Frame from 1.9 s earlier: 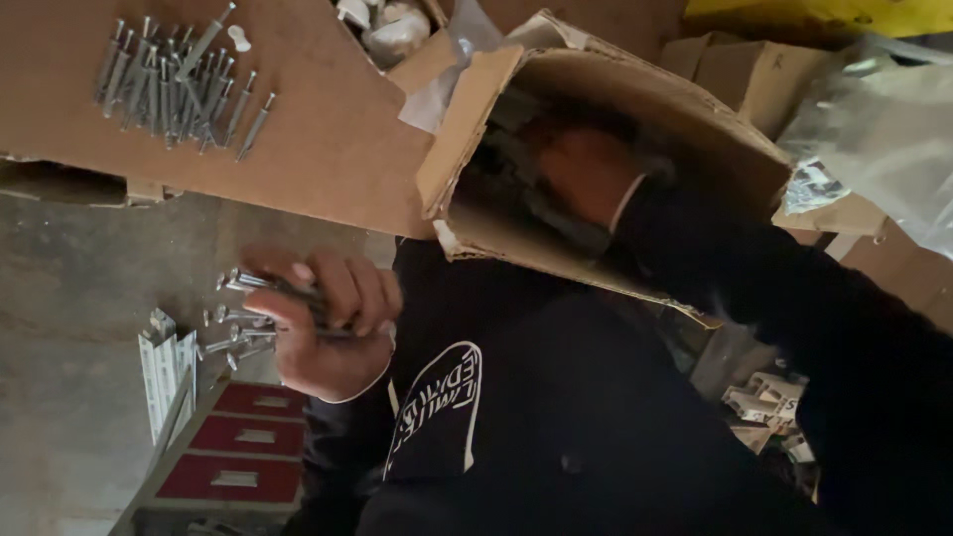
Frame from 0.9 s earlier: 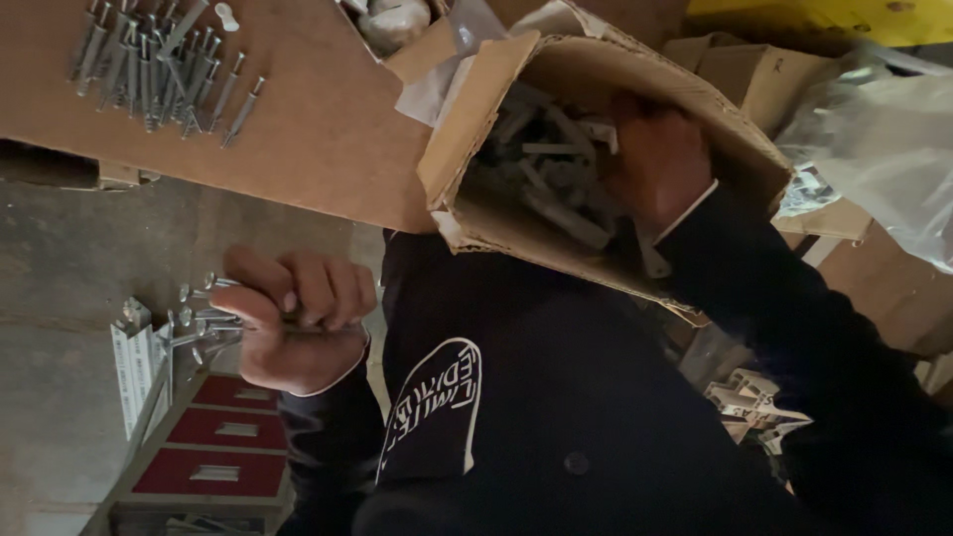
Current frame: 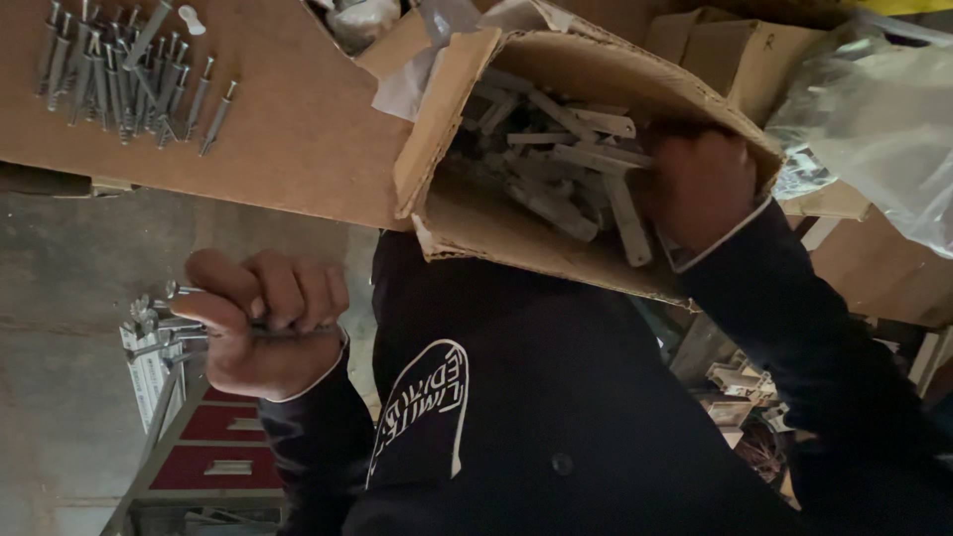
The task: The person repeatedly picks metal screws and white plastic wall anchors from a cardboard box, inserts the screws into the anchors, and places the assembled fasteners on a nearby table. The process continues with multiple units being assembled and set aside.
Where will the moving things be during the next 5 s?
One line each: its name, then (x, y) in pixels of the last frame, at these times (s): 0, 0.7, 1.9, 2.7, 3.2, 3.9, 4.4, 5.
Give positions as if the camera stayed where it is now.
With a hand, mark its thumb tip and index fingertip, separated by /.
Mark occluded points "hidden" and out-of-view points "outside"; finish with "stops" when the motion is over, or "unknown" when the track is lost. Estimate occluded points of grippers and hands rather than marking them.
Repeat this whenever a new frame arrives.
bunch of metal screws with plastic anchors: (201, 320) (198, 322) (198, 314) (186, 326) (179, 333) (180, 336) (256, 304) (345, 283)
metal screw with grey anchor: hidden hidden hidden hidden hidden hidden (577, 169) (412, 262)
left hand: (176, 307)/(250, 307) (175, 305)/(250, 308) (177, 302)/(246, 307) (166, 312)/(238, 313) (154, 317)/(230, 314) (158, 317)/(231, 315) (209, 296)/(293, 282) (460, 266)/(401, 262)
right hand: (633, 176)/(645, 137) (664, 189)/(669, 181) (564, 240)/(543, 225) (558, 188)/(549, 181) (540, 156)/(543, 155) (556, 167)/(549, 161) (590, 182)/(591, 180) (448, 277)/(455, 263)

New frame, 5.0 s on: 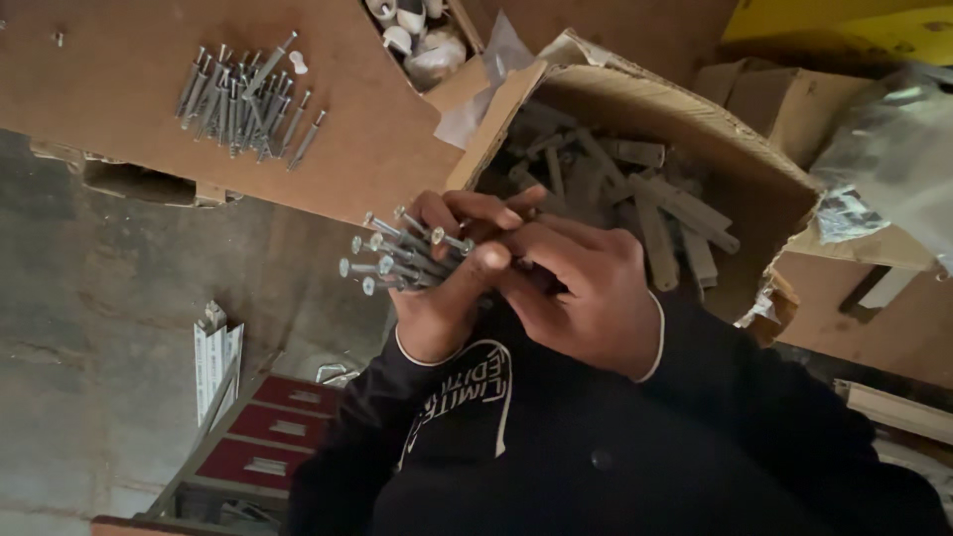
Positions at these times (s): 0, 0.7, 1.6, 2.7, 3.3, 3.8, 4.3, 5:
bunch of metal screws with plastic anchors: (402, 256) (330, 275) (446, 339) (419, 342) (437, 328) (446, 329) (445, 340) (452, 333)
left hand: (499, 251)/(449, 245) (382, 270)/(355, 211) (513, 369)/(500, 336) (479, 366)/(468, 368) (502, 373)/(474, 359) (495, 366)/(479, 363) stops
right hand: (487, 261)/(495, 248) (685, 167)/(670, 152) (540, 162)/(535, 139) (623, 221)/(621, 216) (633, 221)/(615, 203) (554, 174)/(555, 165) (564, 161)/(577, 167) (612, 227)/(616, 216)

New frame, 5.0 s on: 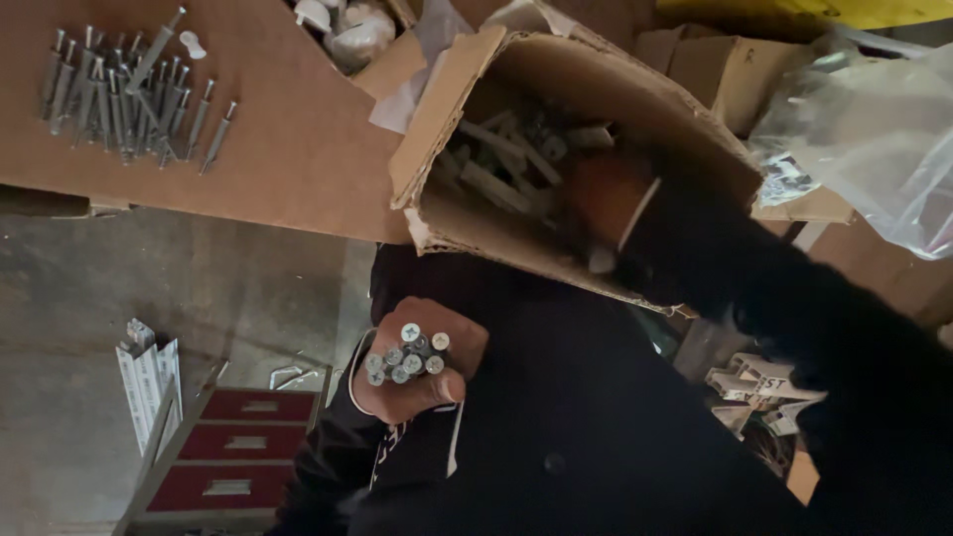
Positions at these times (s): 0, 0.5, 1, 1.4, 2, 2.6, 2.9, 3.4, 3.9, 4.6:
bunch of metal screws with plastic anchors: (407, 356) (410, 357) (414, 349) (401, 350) (411, 347) (407, 349) (405, 349) (410, 349) (406, 346) (395, 338)
left hand: (456, 394)/(438, 383) (461, 394)/(440, 385) (470, 389)/(441, 375) (454, 386)/(432, 374) (459, 385)/(432, 370) (462, 384)/(430, 370) (457, 386)/(430, 374) (459, 386)/(429, 374) (458, 380)/(430, 373) (441, 360)/(437, 358)
right hand: (569, 208)/(572, 196) (585, 243)/(582, 232) (561, 182)/(559, 178) (548, 174)/(556, 166) (520, 176)/(500, 148) (572, 155)/(569, 144) (545, 159)/(543, 140) (506, 189)/(498, 151) (496, 130)/(476, 83) (514, 165)/(499, 150)

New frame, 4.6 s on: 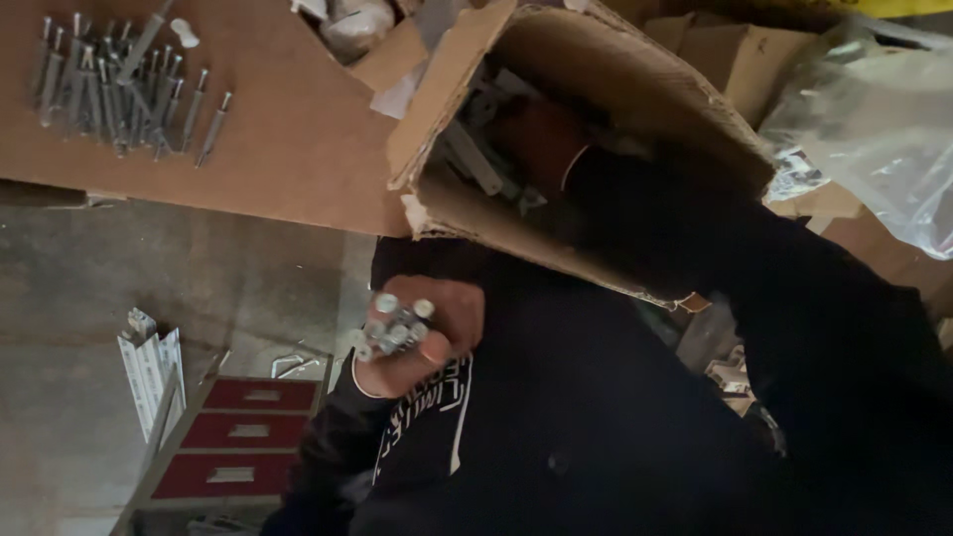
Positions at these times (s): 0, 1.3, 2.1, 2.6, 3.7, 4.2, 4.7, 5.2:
bunch of metal screws with plastic anchors: (393, 329) (327, 315) (389, 392) (387, 309) (356, 340) (348, 337) (344, 341) (407, 300)
brass-tinted screw with anchor: hidden (378, 287) (349, 416) hidden hidden hidden hidden hidden
white plastic wall anchor: hidden hidden hidden (517, 287) (451, 328) (442, 332) (442, 334) (509, 295)
left hand: (441, 351)/(437, 349) (401, 313)/(379, 295) (437, 435)/(438, 391) (487, 305)/(453, 282) (437, 347)/(447, 329) (423, 347)/(439, 335) (425, 347)/(437, 335) (482, 316)/(489, 300)
right hand: (514, 148)/(499, 133) (548, 232)/(546, 234) (567, 122)/(563, 116) (556, 269)/(548, 268) (531, 125)/(522, 122) (528, 138)/(519, 126) (552, 132)/(545, 128) (621, 247)/(665, 150)

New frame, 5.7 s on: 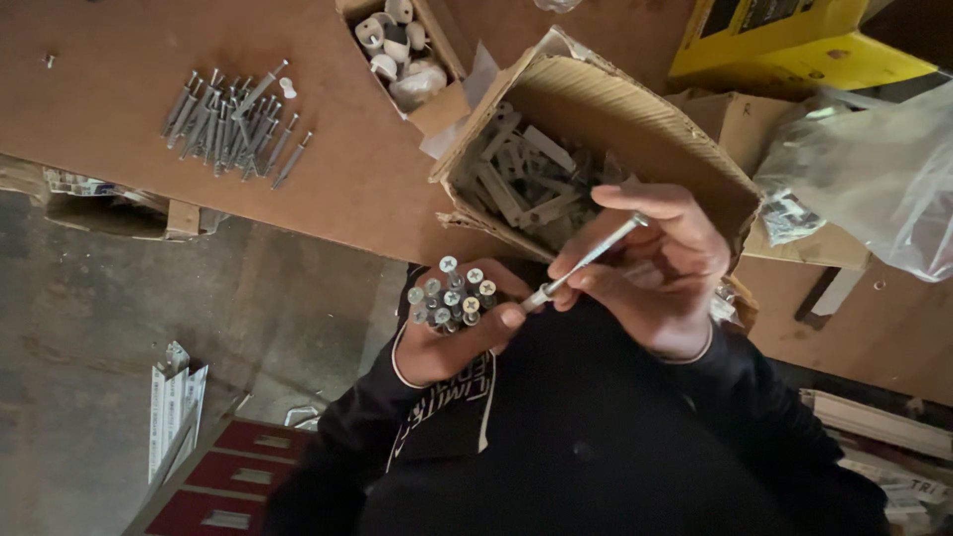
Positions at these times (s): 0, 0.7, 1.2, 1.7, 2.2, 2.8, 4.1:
bunch of metal screws with plastic anchors: (451, 296) (457, 298) (472, 314) (424, 303) (429, 305) (406, 311) (424, 291)
white plastic wall anchor: (533, 301) (535, 302) (524, 328) (475, 301) (477, 310) hidden hidden
long silver screw: (596, 252) (565, 280) (544, 317) (472, 272) (466, 280) hidden hidden
left hand: (518, 312)/(523, 304) (523, 314)/(527, 310) (527, 332)/(526, 331) (482, 323)/(482, 308) (486, 332)/(492, 288) (435, 326)/(448, 320) (527, 315)/(478, 280)
right hand: (579, 267)/(605, 193) (579, 272)/(568, 260) (554, 314)/(578, 308) (626, 176)/(614, 176) (589, 194)/(587, 192) (576, 210)/(575, 194) (561, 266)/(551, 260)

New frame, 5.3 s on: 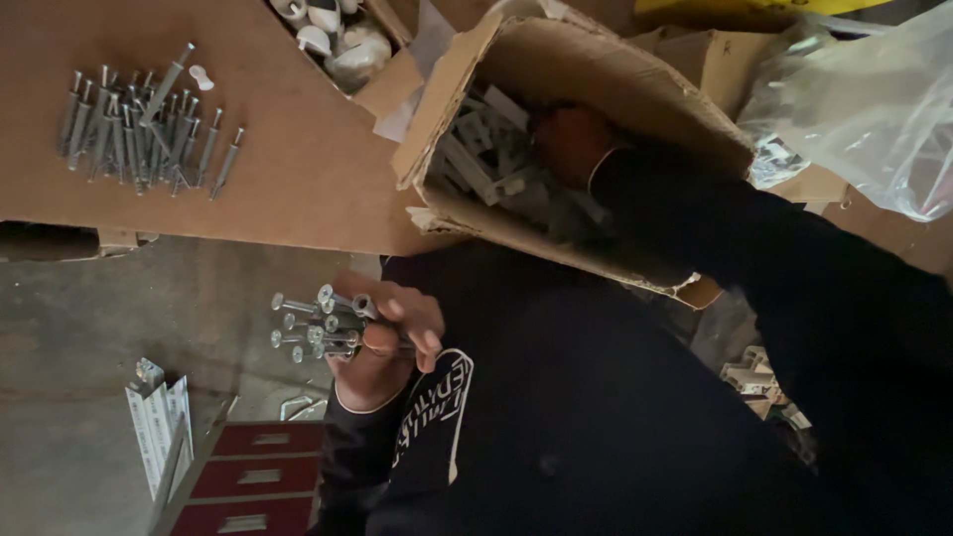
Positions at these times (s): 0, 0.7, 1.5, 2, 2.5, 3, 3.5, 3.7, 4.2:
bunch of metal screws with plastic anchors: (328, 328) (322, 325) (364, 291) (347, 290) (341, 311) (347, 310) (331, 321) stops
grey-white plastic wall anchor: (366, 310) (344, 301) (379, 241) hidden hidden hidden hidden hidden hidden
grey-white plastic wall anchor: hidden hidden (428, 263) (388, 261) (375, 282) (386, 289) (372, 300) (371, 299) (364, 296)
left hand: (375, 343)/(388, 310) (349, 328)/(374, 304) (377, 259)/(409, 225) (371, 266)/(386, 239) (379, 292)/(380, 273) (390, 298)/(392, 284) (374, 311)/(373, 300) stops
right hand: (545, 144)/(540, 136) (564, 161)/(567, 140) (442, 273)/(463, 270) (456, 282)/(451, 278) (539, 157)/(524, 144) (511, 153)/(491, 125) (574, 199)/(553, 179) (598, 213)/(579, 198) (576, 175)/(568, 168)

